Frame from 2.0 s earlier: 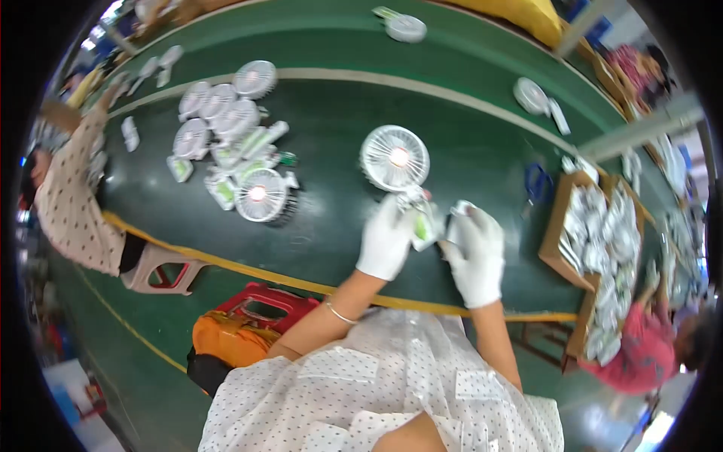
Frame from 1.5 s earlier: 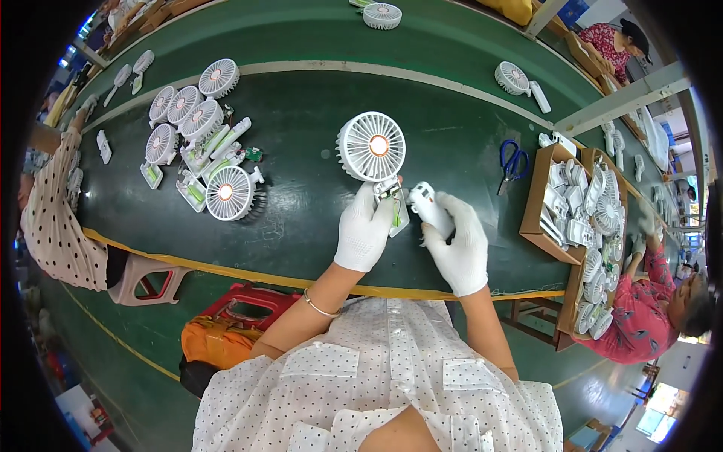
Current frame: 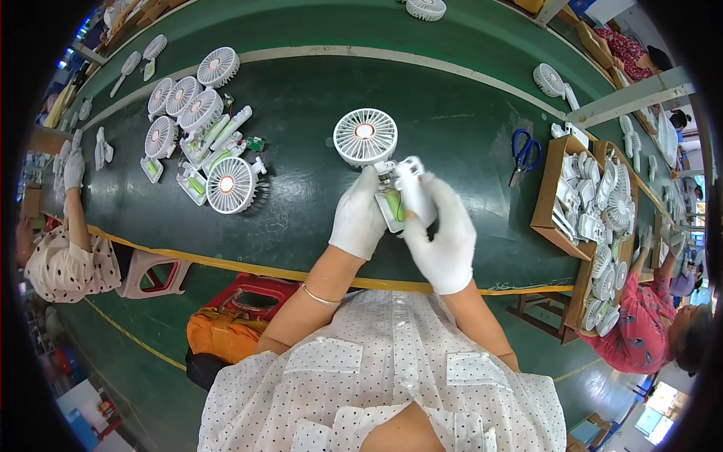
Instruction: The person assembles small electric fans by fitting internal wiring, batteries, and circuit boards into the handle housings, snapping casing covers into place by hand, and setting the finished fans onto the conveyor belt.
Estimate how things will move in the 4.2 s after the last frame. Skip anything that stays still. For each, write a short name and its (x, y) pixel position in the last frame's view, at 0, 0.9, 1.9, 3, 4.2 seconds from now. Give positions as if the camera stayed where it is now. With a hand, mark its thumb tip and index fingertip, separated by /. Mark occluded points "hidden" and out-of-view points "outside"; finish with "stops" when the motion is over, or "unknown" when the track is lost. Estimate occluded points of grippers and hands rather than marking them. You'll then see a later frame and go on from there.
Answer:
white handheld fan: (372, 154) (396, 163) (377, 155) (405, 184) (438, 29)
white handle cover: (415, 190) (446, 165) (405, 190) (425, 229) hidden
left hand: (368, 168)/(396, 162) (402, 186)/(407, 192) (397, 197)/(409, 173) (420, 213)/(429, 204) (416, 190)/(427, 181)
right hand: (421, 213)/(430, 179) (416, 201)/(414, 192) (411, 203)/(414, 172) (412, 248)/(407, 241) (460, 65)/(456, 39)

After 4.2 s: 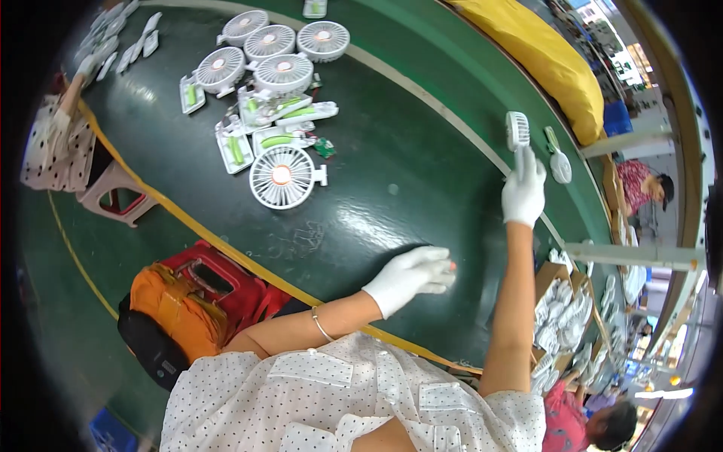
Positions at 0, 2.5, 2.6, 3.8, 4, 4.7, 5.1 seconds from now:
white handheld fan: (519, 137) (570, 299) stops
white handheld fan: (559, 162) (481, 313) (482, 315) (429, 363) (432, 351) (450, 304) (445, 298)
left hand: (439, 262)/(445, 255) (441, 273)/(453, 279) (440, 271)/(453, 278) (410, 327)/(410, 324) (407, 319)/(408, 320) (433, 290)/(431, 294) (431, 285)/(427, 295)
right hand: (511, 169)/(521, 147) (506, 312)/(494, 279) (511, 318)/(499, 284) (413, 364)/(410, 354) (410, 353)/(405, 346) (437, 312)/(443, 306) (436, 307)/(445, 293)

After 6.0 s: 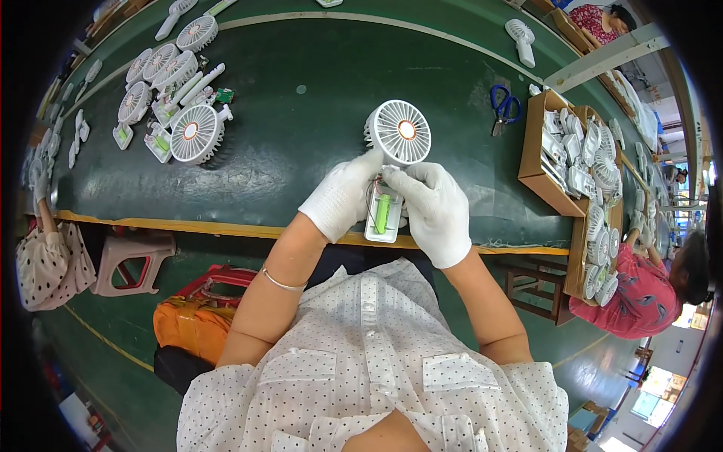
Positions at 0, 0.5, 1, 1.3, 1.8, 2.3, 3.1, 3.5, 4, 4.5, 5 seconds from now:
white handheld fan: (394, 153) (392, 154) (396, 152) (394, 154) (396, 157) (398, 155) (351, 130) (359, 128) (366, 136) (371, 141) (335, 128)
white handle cover: hidden hidden hidden hidden hidden hidden hidden hidden hidden (555, 102) (444, 154)
left hand: (394, 174)/(396, 164) (377, 156)/(396, 165) (390, 169)/(400, 174) (385, 177)/(398, 179) (379, 169)/(397, 174) (399, 171)/(408, 181) (370, 147)/(383, 143) (386, 174)/(392, 161) (383, 173)/(393, 159) (388, 178)/(396, 158) (365, 163)/(369, 140)
right hand: (406, 192)/(388, 175) (407, 195)/(386, 180) (418, 183)/(401, 169) (412, 189)/(393, 173) (399, 204)/(387, 184) (410, 192)/(408, 163) (393, 175)/(396, 165) (398, 175)/(401, 166) (558, 158)/(561, 138) (557, 126)/(560, 106) (454, 182)/(459, 152)

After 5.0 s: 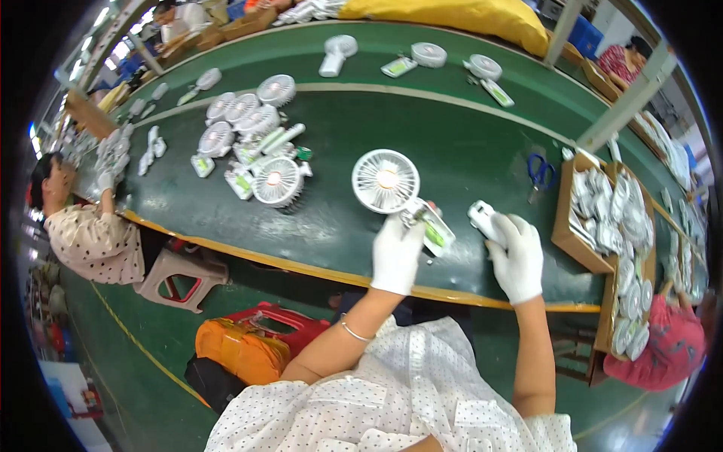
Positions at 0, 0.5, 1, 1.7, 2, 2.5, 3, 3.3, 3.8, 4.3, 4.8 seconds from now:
white handheld fan: (398, 195) (410, 197) (395, 210) (431, 227) (427, 231) (426, 223) (447, 206) (406, 216) (419, 216) (429, 224) (424, 220)
white handle cover: (487, 221) (435, 230) (427, 245) (444, 277) (438, 273) (438, 264) (460, 247) (428, 240) (497, 210) (503, 221) (509, 231)
left hand: (420, 227)/(424, 207) (426, 237)/(431, 210) (422, 234)/(425, 211) (429, 266)/(444, 236) (440, 283)/(440, 243) (430, 242)/(437, 244) (433, 255)/(433, 237) (416, 219)/(436, 225) (408, 207)/(435, 226) (440, 240)/(445, 244) (429, 234)/(443, 236)
right hand: (494, 247)/(499, 220) (443, 260)/(446, 231) (442, 280)/(439, 255) (441, 290)/(423, 298) (413, 294)/(407, 272) (416, 287)/(417, 289) (441, 261)/(453, 230) (426, 252)/(437, 217) (487, 223)/(501, 194) unknown

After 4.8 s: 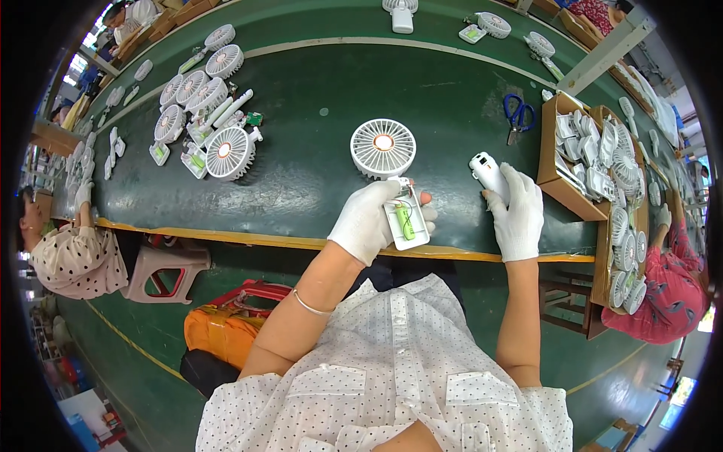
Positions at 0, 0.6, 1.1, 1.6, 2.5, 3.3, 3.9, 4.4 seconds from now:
white handheld fan: (390, 169) (397, 168) (397, 162) (406, 169) (417, 177) (421, 179) (398, 172) (396, 159)
white handle cover: (489, 176) (468, 192) (430, 200) (466, 158) (479, 151) (479, 151) (472, 146) (426, 209)
left hand: (396, 184)/(414, 185) (399, 175)/(417, 180) (403, 175)/(425, 178) (408, 182)/(425, 188) (411, 193)/(421, 198) (414, 211)/(425, 210) (401, 207)/(411, 198) (399, 203)/(398, 187)
right hand: (493, 194)/(508, 168) (472, 209)/(484, 177) (436, 220)/(441, 187) (473, 182)/(474, 157) (436, 211)/(422, 198) (433, 224)/(427, 213) (475, 176)/(472, 146) (435, 227)/(444, 191)

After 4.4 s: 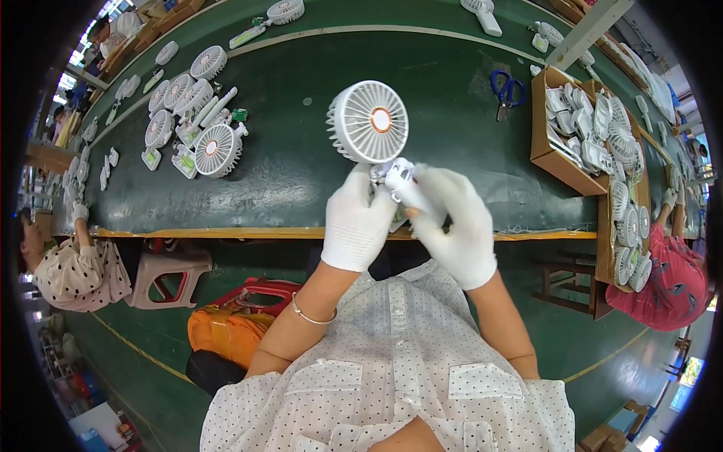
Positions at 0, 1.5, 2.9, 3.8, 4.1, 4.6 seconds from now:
white handheld fan: (374, 140) (394, 175) (425, 86) (492, 18) stops
white handle cover: (411, 189) (416, 234) (427, 115) hidden hidden hidden
white handheld fan: (278, 16) (278, 16) (278, 16) (365, 1) (366, 11) (363, 123)
left hand: (384, 186)/(383, 170) (402, 217)/(413, 186) (359, 177)/(374, 170) (366, 189)/(391, 183) (367, 186)/(392, 177) (398, 198)/(382, 143)
right hand: (422, 207)/(428, 169) (419, 246)/(396, 253) (431, 106)/(418, 130) (358, 12)/(348, 5) (388, 16)/(384, 7) (426, 173)/(420, 163)

